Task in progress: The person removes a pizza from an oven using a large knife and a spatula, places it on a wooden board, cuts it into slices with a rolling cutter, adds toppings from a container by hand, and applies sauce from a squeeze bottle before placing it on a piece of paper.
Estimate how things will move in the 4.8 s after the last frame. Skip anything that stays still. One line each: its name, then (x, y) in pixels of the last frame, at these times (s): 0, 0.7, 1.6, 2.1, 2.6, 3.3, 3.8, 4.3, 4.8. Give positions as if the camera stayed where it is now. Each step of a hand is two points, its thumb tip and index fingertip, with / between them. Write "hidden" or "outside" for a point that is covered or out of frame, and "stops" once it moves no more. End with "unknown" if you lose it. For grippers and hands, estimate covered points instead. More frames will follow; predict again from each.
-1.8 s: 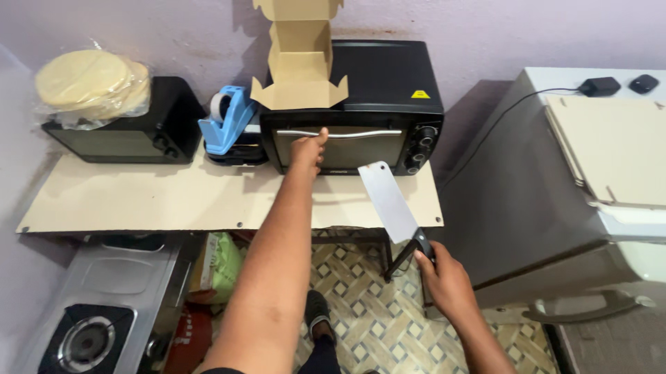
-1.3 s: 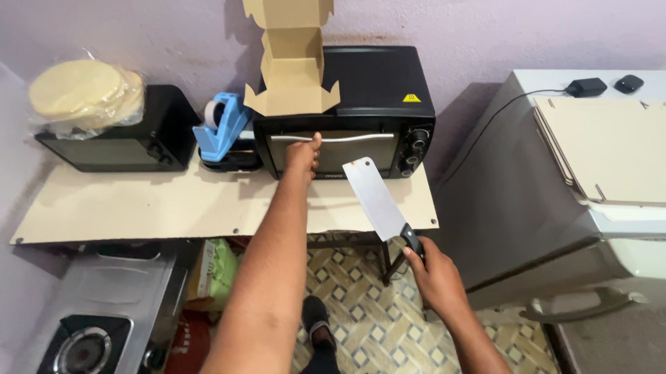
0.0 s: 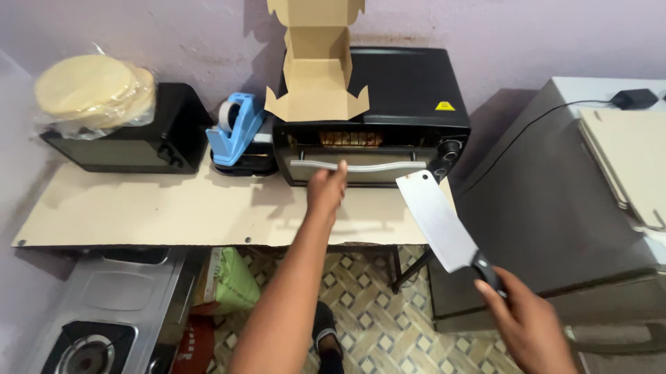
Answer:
glass oven door with silver handle: (357, 169) (358, 227) (355, 229) (341, 224) (348, 173) (330, 186) hidden hidden hidden
steel cleaver with black handle: (442, 228) (387, 164) (391, 183) (469, 226) outside (422, 132) (218, 315) outside outside
small round cheese pizza: (350, 138) (350, 138) (362, 156) (399, 191) outside (336, 95) (155, 365) outside outside
left hand: (346, 162)/(343, 178) (345, 272)/(347, 275) (344, 277)/(346, 282) (351, 256)/(354, 257) (360, 170)/(366, 178) (193, 200)/(241, 180) outside outside outside
right hand: (480, 283)/(494, 273) (390, 175)/(400, 169) (387, 193)/(401, 185) (477, 238)/(485, 225) outside (429, 102)/(438, 80) (238, 298)/(224, 280) outside outside

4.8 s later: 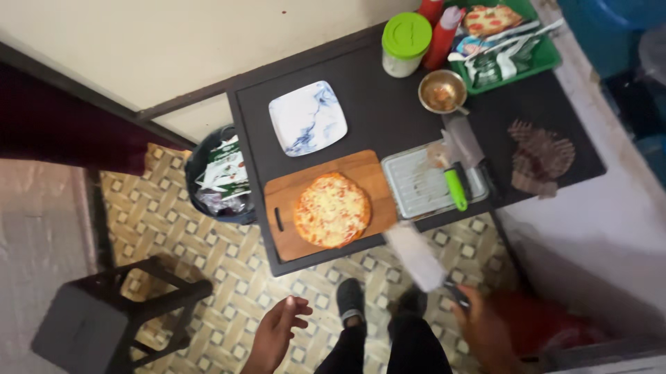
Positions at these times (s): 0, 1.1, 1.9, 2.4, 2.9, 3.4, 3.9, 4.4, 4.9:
steel cleaver with black handle: (420, 260) (392, 156) stops
green-handled pizza cutter: (451, 179) (415, 198) (331, 216) (296, 201) (338, 186) (374, 182) (370, 204) (384, 215) (328, 200)
left hand: (291, 301)/(305, 306) (295, 218)/(289, 219) (283, 203)/(292, 213) (282, 204)/(292, 212) (283, 242)/(284, 239) (282, 226)/(288, 229) (290, 187)/(291, 194) (282, 201)/(293, 211) (283, 204)/(292, 212)
right hand: (450, 301)/(458, 285) (421, 210)/(426, 194) (334, 224)/(345, 216) (296, 208)/(302, 193) (337, 209)/(336, 200) (373, 192)/(377, 189) (373, 214)/(374, 209) (388, 224)/(400, 214) (332, 208)/(343, 198)

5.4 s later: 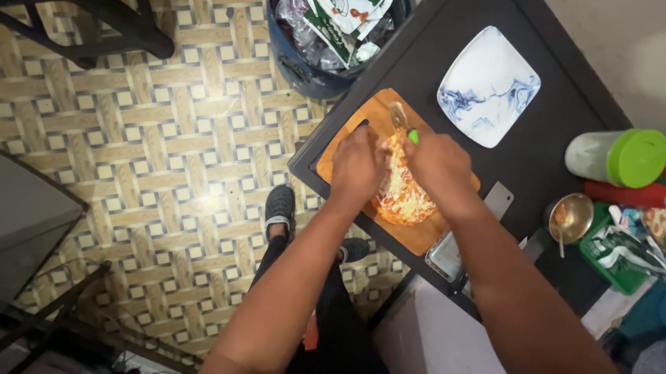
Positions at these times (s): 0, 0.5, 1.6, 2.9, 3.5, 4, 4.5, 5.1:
green-handled pizza cutter: (408, 129) (469, 191) (417, 186) (462, 226) (490, 264) stops
clear round spice box lid: hidden hidden hidden hidden outside outside outside (621, 335)
left hand: (382, 145)/(369, 135) (367, 166)/(346, 147) (384, 152)/(351, 112) (356, 239)/(349, 226) (481, 300)/(488, 293) (527, 344)/(552, 332) outside/(599, 350) (645, 352)/(628, 333)
right hand: (406, 146)/(417, 144) (464, 197)/(458, 193) (414, 198)/(430, 195) (459, 223)/(473, 218) (490, 278)/(499, 278) (621, 363)/(627, 364) outside outside

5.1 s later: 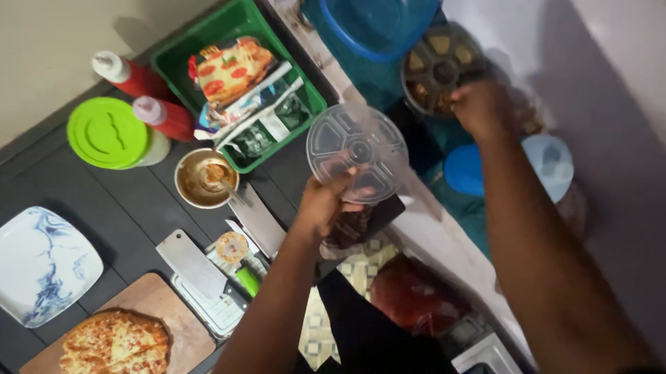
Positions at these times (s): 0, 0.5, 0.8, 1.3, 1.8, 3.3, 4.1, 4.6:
clear round spice box lid: (357, 153) (345, 178) (338, 207) (244, 370) outside outside (268, 273) (345, 222)
left hand: (350, 170)/(350, 153) (338, 198)/(337, 179) (327, 236)/(330, 209) outside outside outside (236, 304)/(237, 287) (314, 241)/(316, 227)
right hand: (449, 103)/(452, 97) (449, 102)/(447, 97) (456, 91)/(457, 77) (244, 233)/(243, 223) (126, 332)/(129, 322) outside (413, 79)/(408, 67) (436, 66)/(419, 57)

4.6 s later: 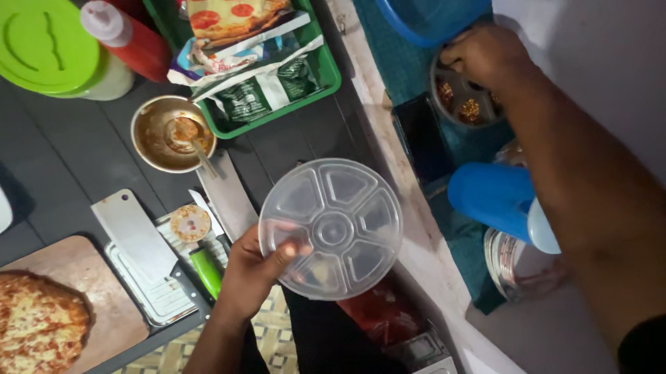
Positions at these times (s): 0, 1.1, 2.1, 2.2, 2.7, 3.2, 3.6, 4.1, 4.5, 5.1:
clear round spice box lid: (331, 229) (209, 365) outside outside outside outside outside outside outside (362, 159)
left hand: (292, 248)/(296, 230) outside/(180, 355) outside outside outside outside outside outside outside (317, 181)/(324, 167)
right hand: (464, 72)/(448, 57) (342, 136)/(341, 129) outside outside (27, 341)/(37, 327) (28, 325)/(38, 312) (1, 322)/(10, 310) outside (88, 304)/(78, 277) (468, 60)/(466, 51)

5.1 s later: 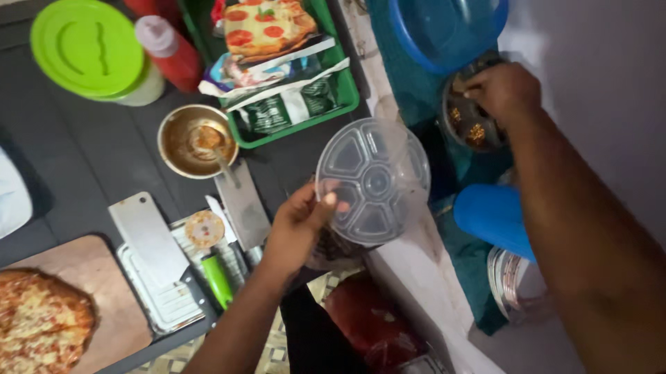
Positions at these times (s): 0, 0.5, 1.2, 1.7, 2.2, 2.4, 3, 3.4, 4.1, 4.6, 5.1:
clear round spice box lid: (374, 182) (449, 138) hidden hidden hidden hidden hidden hidden hidden hidden hidden
red squeeze bottle with pinkish cap: (172, 55) (172, 55) (172, 55) (172, 55) (221, 41) (202, 55) outside outside outside outside outside
left hand: (330, 201)/(336, 188) (426, 148)/(425, 140) (195, 321)/(196, 306) outside outside outside outside outside stops
right hand: (473, 94)/(471, 86) (500, 80)/(505, 74) (215, 244)/(214, 238) (49, 305)/(37, 284) (237, 46)/(245, 0) (210, 118)/(232, 79) outside outside outside outside outside/(13, 358)

